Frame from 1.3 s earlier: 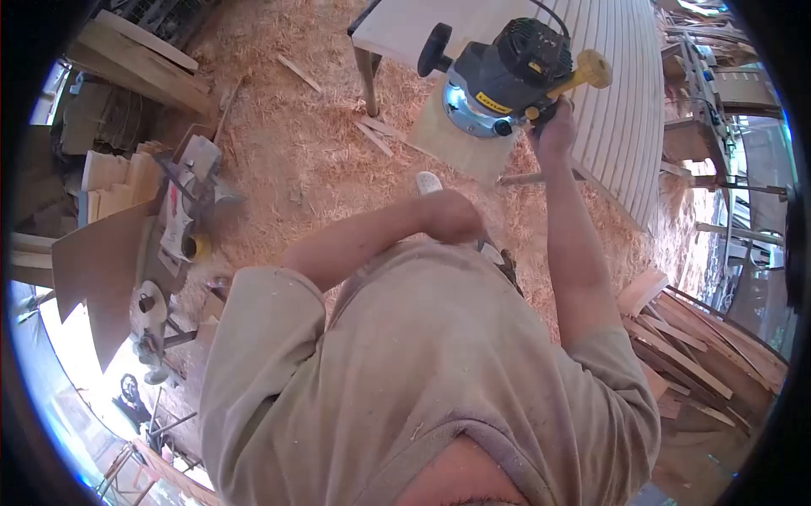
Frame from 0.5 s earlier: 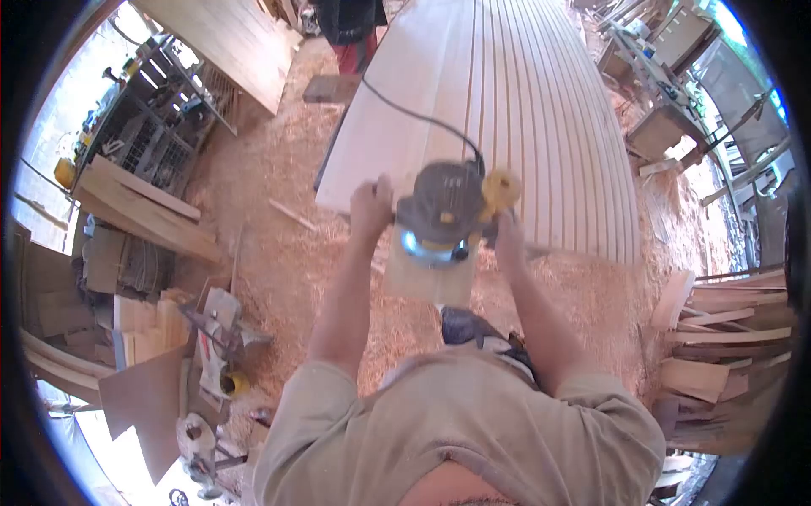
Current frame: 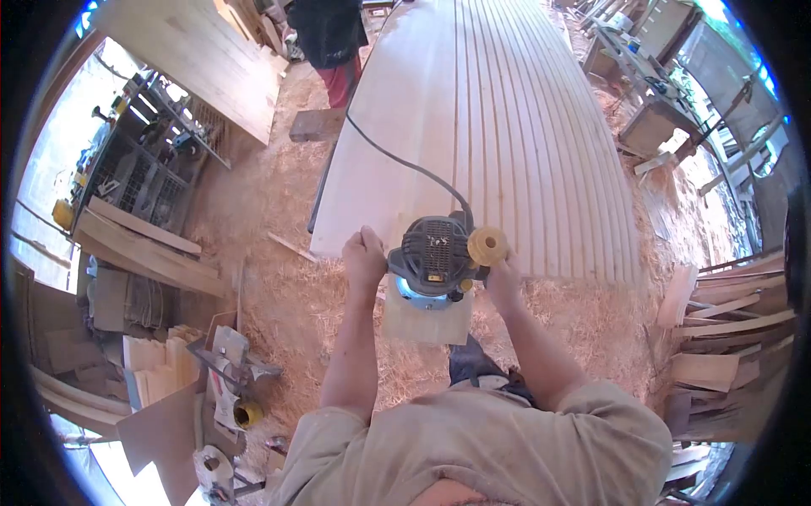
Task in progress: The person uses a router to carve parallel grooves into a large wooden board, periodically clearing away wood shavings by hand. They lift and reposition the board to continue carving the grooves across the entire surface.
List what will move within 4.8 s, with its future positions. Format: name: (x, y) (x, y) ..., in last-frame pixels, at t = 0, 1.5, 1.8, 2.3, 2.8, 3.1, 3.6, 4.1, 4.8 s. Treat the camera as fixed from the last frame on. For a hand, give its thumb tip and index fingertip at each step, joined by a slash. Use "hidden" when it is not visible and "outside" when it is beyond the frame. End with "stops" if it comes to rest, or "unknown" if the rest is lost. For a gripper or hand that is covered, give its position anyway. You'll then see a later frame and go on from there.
black and yellow plunge router with wooden base: (432, 262) (445, 223) (451, 207) (455, 175) (451, 167) (450, 162) (450, 155) (447, 143) (444, 127)
left hand: (364, 227)/(377, 248) (375, 194)/(386, 213) (379, 180)/(388, 197) (382, 152)/(388, 166) (382, 135)/(389, 150) (387, 128)/(391, 142) (387, 118)/(398, 134) (386, 111)/(398, 126) (388, 100)/(397, 115)
right hand: (488, 245)/(484, 249) (499, 210)/(491, 217) (503, 195)/(496, 204) (508, 168)/(501, 177) (503, 147)/(498, 156) (504, 142)/(499, 150) (502, 132)/(498, 142) (498, 126)/(492, 136) (492, 114)/(488, 126)

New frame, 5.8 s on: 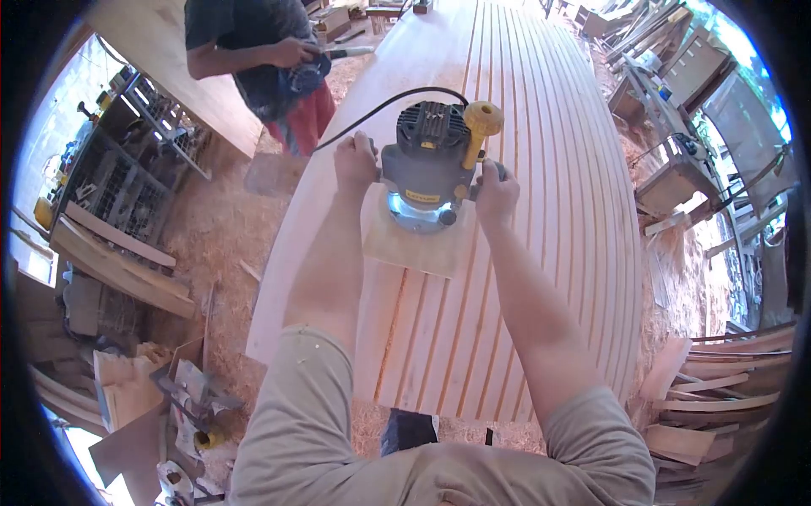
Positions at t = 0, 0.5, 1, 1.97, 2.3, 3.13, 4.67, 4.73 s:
black and yellow plunge router with wooden base: (426, 170) (430, 159) (438, 140) (455, 124) (450, 123) (412, 118) hidden hidden
left hand: (357, 132)/(369, 151) (365, 121)/(376, 138) (372, 110)/(384, 124) (389, 92)/(390, 103) (387, 90)/(389, 101) (332, 312)/(311, 311) (295, 342)/(265, 330) (296, 337)/(266, 327)
right hand: (487, 161)/(480, 174) (490, 148)/(484, 160) (493, 133)/(487, 144) (503, 150)/(510, 157) (443, 219)/(478, 176) (411, 208)/(449, 160) (413, 139)/(423, 115) (412, 134)/(424, 113)

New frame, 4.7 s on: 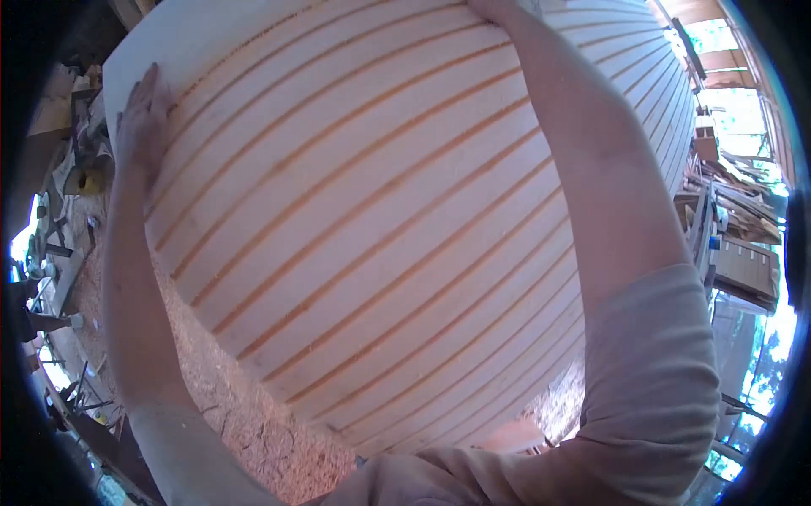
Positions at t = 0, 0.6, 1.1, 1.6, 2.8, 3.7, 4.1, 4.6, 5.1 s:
left hand: (166, 82)/(158, 62) (156, 88)/(147, 73) (167, 92)/(161, 78) (171, 107)/(167, 89) (196, 334)/(188, 341) (185, 335)/(178, 343) (188, 344)/(177, 356) (189, 361)/(178, 365) (227, 394)/(206, 398)
right hand: outside outside outside outside outside outside outside (581, 1)/(593, 3) (576, 2)/(589, 1)

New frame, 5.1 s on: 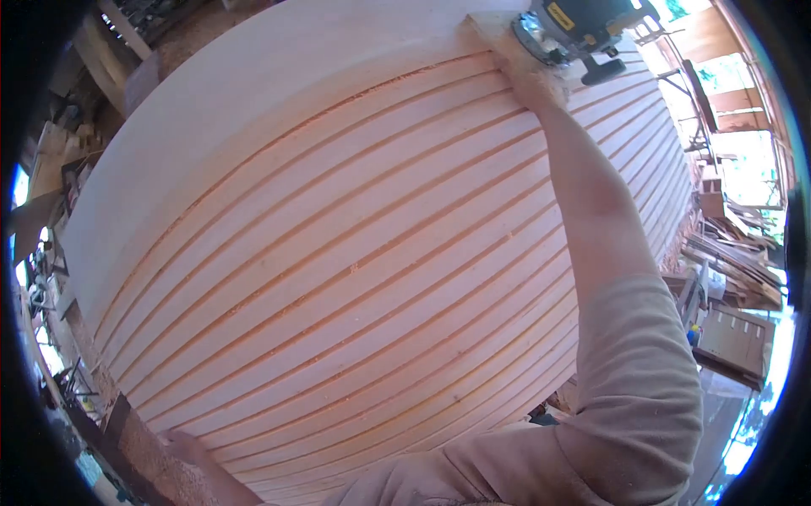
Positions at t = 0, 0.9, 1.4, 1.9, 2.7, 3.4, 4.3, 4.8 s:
black and yellow plunge router with wooden base: (578, 20) (596, 20) (608, 21) (602, 19) (615, 22) (619, 24) (632, 28) (636, 30)
left hand: (172, 434)/(161, 434) (234, 462)/(231, 466) (230, 465)/(228, 467) (239, 462)/(237, 461) (240, 470)/(227, 473) unknown
right hand: (500, 63)/(530, 53) (528, 53)/(550, 46) (544, 51)/(561, 45) (553, 46)/(557, 37) (565, 46)/(572, 39) (575, 44)/(584, 42) (593, 48)/(593, 37) (598, 45)/(606, 45)

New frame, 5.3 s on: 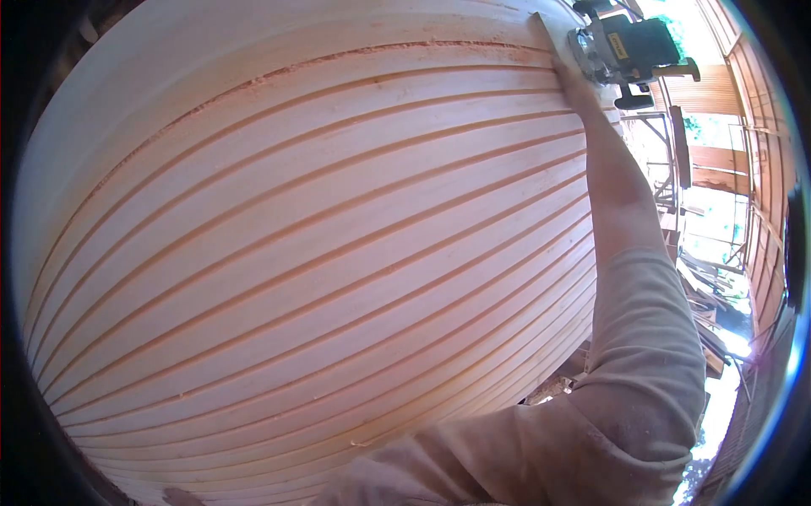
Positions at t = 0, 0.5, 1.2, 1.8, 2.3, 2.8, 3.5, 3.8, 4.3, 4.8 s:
right hand: (552, 61)/(560, 60) (563, 63)/(577, 59) (573, 69)/(594, 84) (578, 81)/(597, 90) (642, 91)/(640, 89) (640, 90)/(634, 87) (644, 91)/(642, 90) (638, 91)/(640, 93) stops

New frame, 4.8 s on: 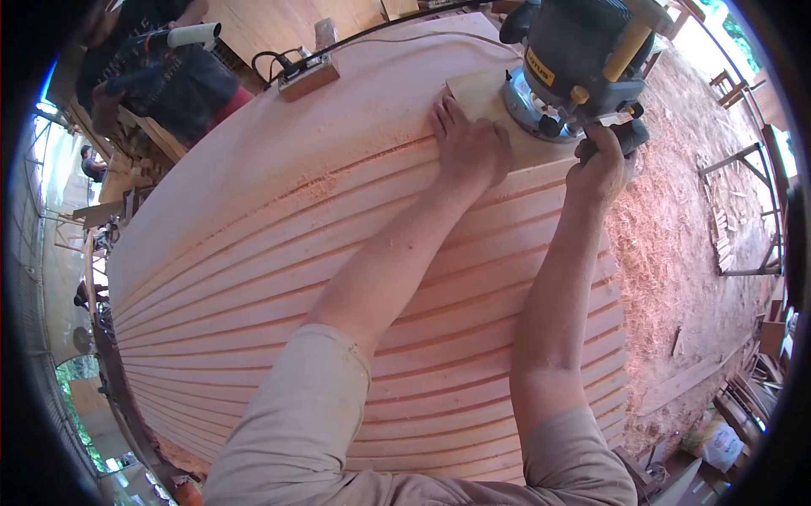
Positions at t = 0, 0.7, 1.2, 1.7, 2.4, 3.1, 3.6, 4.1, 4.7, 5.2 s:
black and yellow plunge router with wooden base: (578, 58) (579, 62) (581, 61) (587, 60) (585, 58) (586, 54) (585, 52) (581, 56) (577, 25) (604, 1)
left hand: (497, 126)/(475, 123) (500, 124)/(478, 122) (500, 123)/(478, 123) (508, 122)/(486, 119) (480, 90)/(463, 85) (488, 85)/(480, 87) (482, 84)/(476, 81) (476, 86)/(468, 82) (434, 71)/(425, 72) (398, 56)/(386, 58)
right hand: (594, 125)/(610, 126) (597, 123)/(612, 123) (595, 125)/(612, 120) (603, 125)/(612, 119) (598, 129)/(603, 121) (610, 132)/(601, 129) (607, 135)/(600, 132) (601, 136)/(595, 134) (610, 150)/(600, 143) (668, 188)/(643, 159)

